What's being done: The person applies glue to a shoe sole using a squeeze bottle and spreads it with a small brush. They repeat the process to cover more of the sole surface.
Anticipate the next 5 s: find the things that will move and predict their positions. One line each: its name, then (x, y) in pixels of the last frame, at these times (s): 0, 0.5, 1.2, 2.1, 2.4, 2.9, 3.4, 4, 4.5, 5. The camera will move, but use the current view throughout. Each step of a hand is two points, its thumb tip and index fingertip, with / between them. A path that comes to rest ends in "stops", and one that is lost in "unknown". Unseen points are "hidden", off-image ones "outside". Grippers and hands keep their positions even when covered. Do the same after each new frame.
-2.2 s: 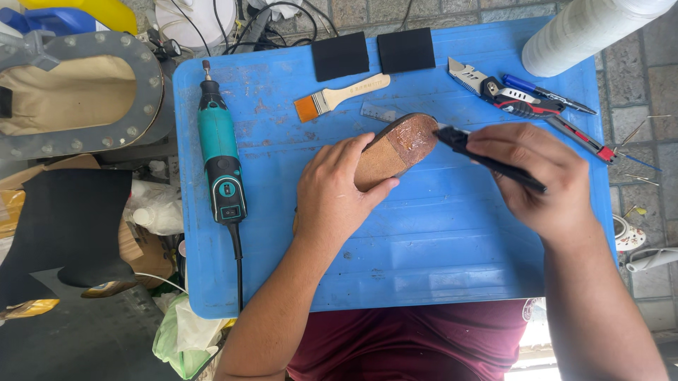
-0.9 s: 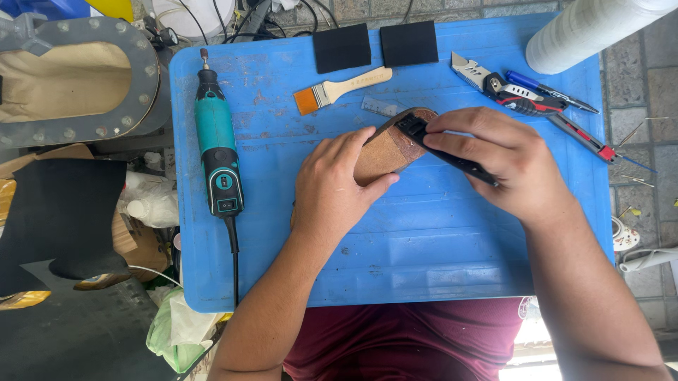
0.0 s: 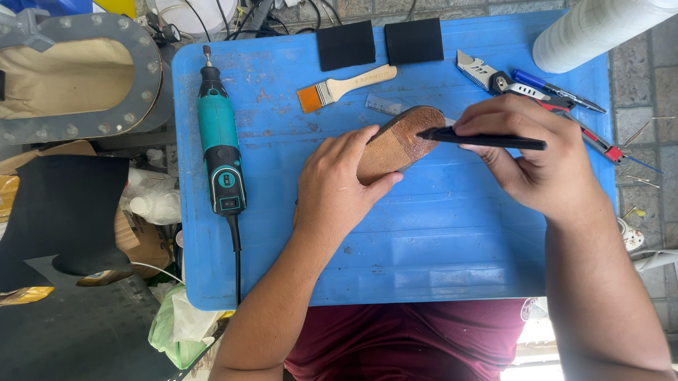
black glue brush: (482, 139) (503, 171) (442, 154) (469, 167) (503, 150) (498, 74) (511, 145) (474, 155) (454, 155) (451, 152)
left hand: (401, 180)/(374, 129) (401, 179)/(375, 128) (403, 181)/(376, 129) (404, 182)/(378, 130) (404, 184)/(377, 130) (403, 185)/(377, 130) (396, 176)/(386, 133) (398, 178)/(393, 137) stops
right hand: (466, 144)/(461, 132) (500, 176)/(478, 157) (444, 163)/(429, 143) (475, 181)/(450, 157) (486, 160)/(491, 152) (479, 93)/(491, 82) (491, 141)/(517, 131) (463, 169)/(464, 132) (451, 166)/(441, 131) (444, 167)/(429, 142)

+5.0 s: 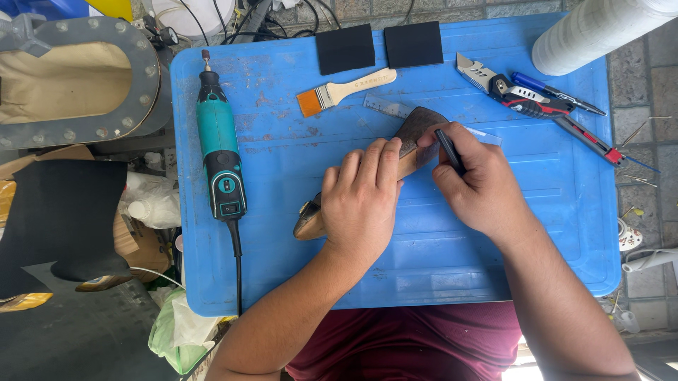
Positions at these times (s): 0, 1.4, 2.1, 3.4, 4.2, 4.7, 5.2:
black glue brush: (450, 152) (503, 144) (501, 145) (575, 173) (521, 122) (507, 132) (519, 151)
left hand: (398, 180)/(395, 140) (414, 174)/(406, 101) (417, 177)/(415, 113) (411, 187)/(404, 120) (409, 185)/(393, 136) (407, 183)/(390, 130) (409, 183)/(390, 130)
right hand: (443, 167)/(428, 143) (496, 137)/(492, 124) (492, 140)/(488, 126) (572, 187)/(563, 154) (530, 119)/(516, 108) (513, 122)/(509, 122) (521, 140)/(518, 135)

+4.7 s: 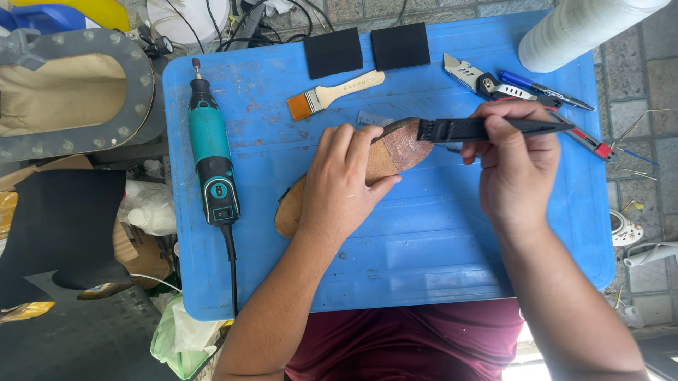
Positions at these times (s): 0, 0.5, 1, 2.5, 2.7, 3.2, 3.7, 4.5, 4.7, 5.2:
brown shoe with tan sole: (355, 177) (356, 176) (356, 176) (367, 196) (367, 196) (367, 195) (357, 184) (351, 175) stops
black glue brush: (494, 129) (506, 148) (514, 163) (467, 196) (453, 205) (463, 188) (552, 150) (514, 143) (494, 151) (492, 153)
left hand: (398, 183)/(378, 131) (400, 183)/(379, 131) (399, 182)/(379, 130) (391, 184)/(396, 164) (398, 186)/(397, 162) (398, 189)/(397, 162) (397, 183)/(378, 145) (378, 128)/(353, 144) (364, 120)/(358, 124) (406, 184)/(409, 152)
right hand: (499, 120)/(495, 120) (507, 137)/(505, 133) (517, 153)/(514, 154) (449, 186)/(446, 179) (439, 198)/(434, 188) (446, 182)/(448, 177) (529, 144)/(524, 162) (530, 111)/(505, 141) (505, 116)/(488, 143) (498, 120)/(483, 146)

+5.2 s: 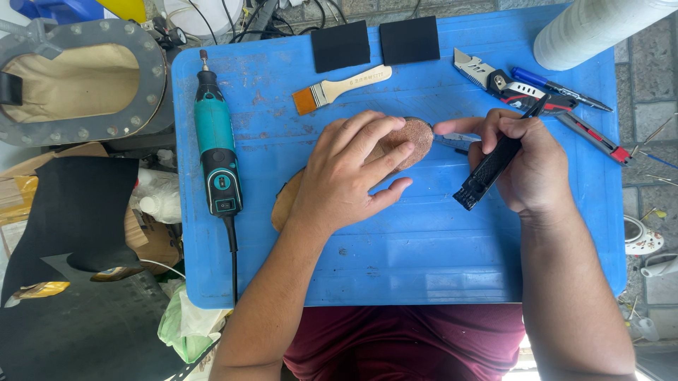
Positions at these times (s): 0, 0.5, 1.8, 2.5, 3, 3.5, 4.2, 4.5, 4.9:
black glue brush: (501, 153) (501, 155) (502, 155) (515, 156) (496, 167) (496, 160) (492, 154) (487, 163) (476, 174)
left hand: (410, 182)/(414, 150) (409, 179)/(405, 154) (420, 182)/(416, 118) (399, 193)/(367, 128) (405, 199)/(372, 136) (406, 192)/(370, 134) (409, 185)/(369, 129) (409, 185)/(367, 129) (405, 182)/(362, 124)
right hand: (509, 119)/(493, 146) (509, 121)/(494, 149) (511, 126)/(493, 150) (509, 145)/(501, 142) (433, 191)/(456, 119) (432, 176)/(457, 107) (430, 167)/(460, 101) (437, 173)/(451, 110) (439, 185)/(427, 135)

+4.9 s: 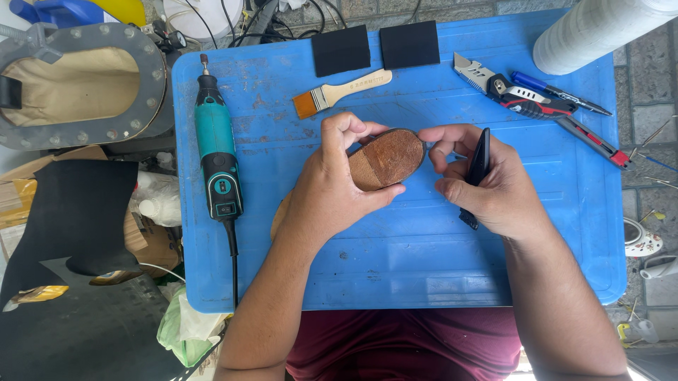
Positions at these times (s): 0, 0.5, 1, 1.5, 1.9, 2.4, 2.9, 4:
black glue brush: (477, 178) (476, 180) (490, 170) (493, 166) (492, 166) (499, 168) (490, 177) (472, 176)
left hand: (405, 185)/(361, 128) (404, 181)/(360, 124) (406, 184)/(365, 128) (411, 193)/(372, 132) (410, 193)/(370, 133) (403, 198)/(355, 132) (405, 202)/(367, 137) (410, 194)/(385, 154)
right hand: (439, 189)/(427, 139) (442, 182)/(430, 144) (472, 164)/(493, 147) (485, 161)/(501, 144) (482, 164)/(497, 147) (490, 167)/(505, 147) (484, 170)/(477, 145) (443, 155)/(451, 146)

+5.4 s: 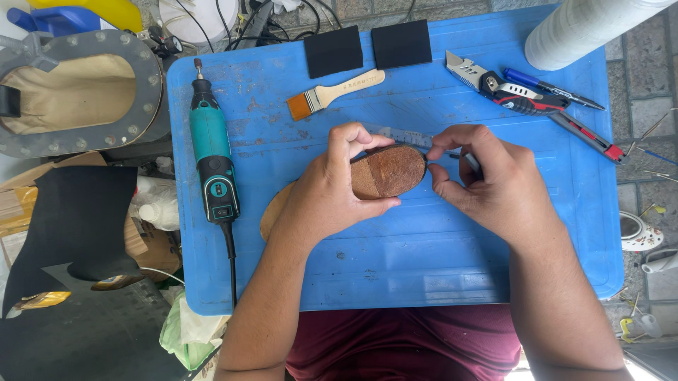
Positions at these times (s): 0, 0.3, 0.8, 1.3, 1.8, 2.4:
black glue brush: (474, 166) (460, 172) (450, 175) (467, 166) stops
right hand: (432, 171)/(448, 144) (431, 171)/(432, 133) (424, 174)/(444, 139) (445, 162)/(451, 141) (429, 169)/(432, 139) (448, 164)/(452, 139)

